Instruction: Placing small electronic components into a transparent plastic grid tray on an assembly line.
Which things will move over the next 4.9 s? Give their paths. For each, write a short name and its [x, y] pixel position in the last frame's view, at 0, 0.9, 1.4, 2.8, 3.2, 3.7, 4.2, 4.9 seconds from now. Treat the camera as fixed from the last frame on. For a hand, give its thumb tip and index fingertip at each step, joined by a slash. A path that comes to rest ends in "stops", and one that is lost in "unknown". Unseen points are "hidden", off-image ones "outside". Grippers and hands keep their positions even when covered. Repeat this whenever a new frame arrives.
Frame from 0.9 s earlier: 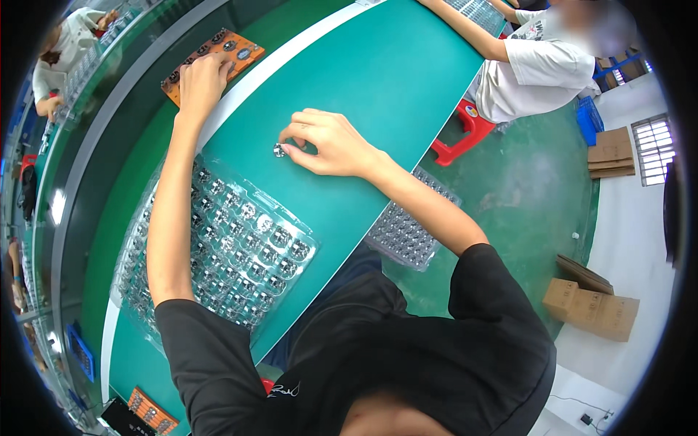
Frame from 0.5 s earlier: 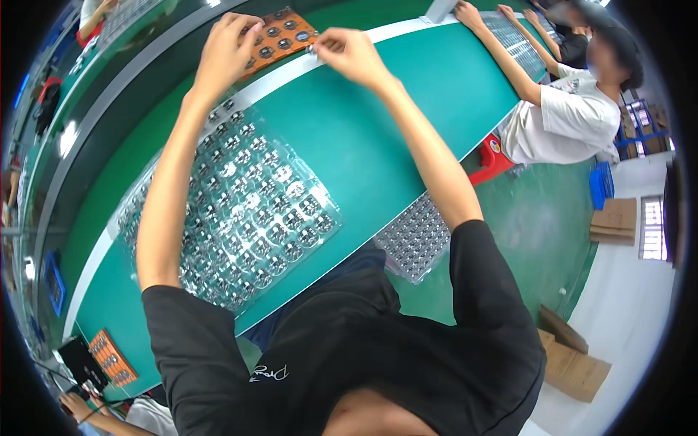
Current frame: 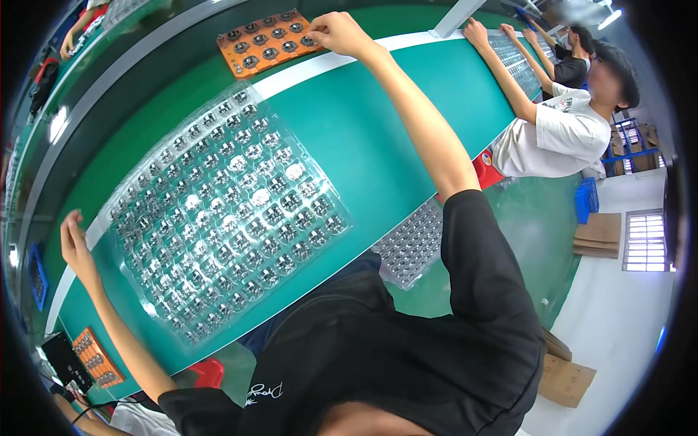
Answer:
small round metal component: [308, 40] [285, 45] stops
small round metal component: hidden hidden hidden [126, 229] [105, 225] [153, 227] [354, 152] [320, 153]
small round metal component: hidden hidden hidden hidden [148, 204] [279, 123] [366, 127] [343, 137]
left hand: [71, 220]/[75, 211] [94, 221]/[96, 214] [102, 221]/[102, 219] [140, 211]/[134, 204] [111, 207]/[111, 200] [150, 204]/[159, 201] [347, 139]/[345, 131] [117, 186]/[116, 179]
right hand: [307, 34]/[310, 30] [323, 37]/[329, 40] [324, 40]/[336, 56] [163, 199]/[159, 184] [161, 197]/[161, 182] [308, 90]/[304, 105] [359, 108]/[363, 108] [367, 123]/[367, 119]

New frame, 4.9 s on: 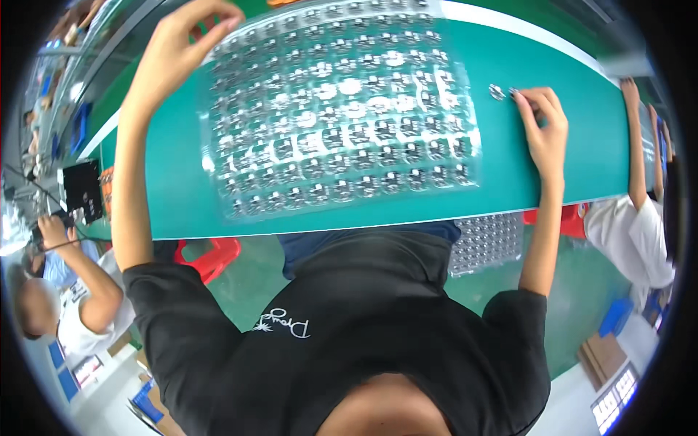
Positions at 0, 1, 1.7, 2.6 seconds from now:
small round metal component: hidden hidden [551, 77] [502, 97]
left hand: [231, 24]/[231, 18] [214, 80]/[221, 66] [436, 35]/[437, 23] outside
right hand: [520, 97]/[520, 94] [515, 92]/[515, 91] [536, 65]/[539, 60] [493, 103]/[501, 90]

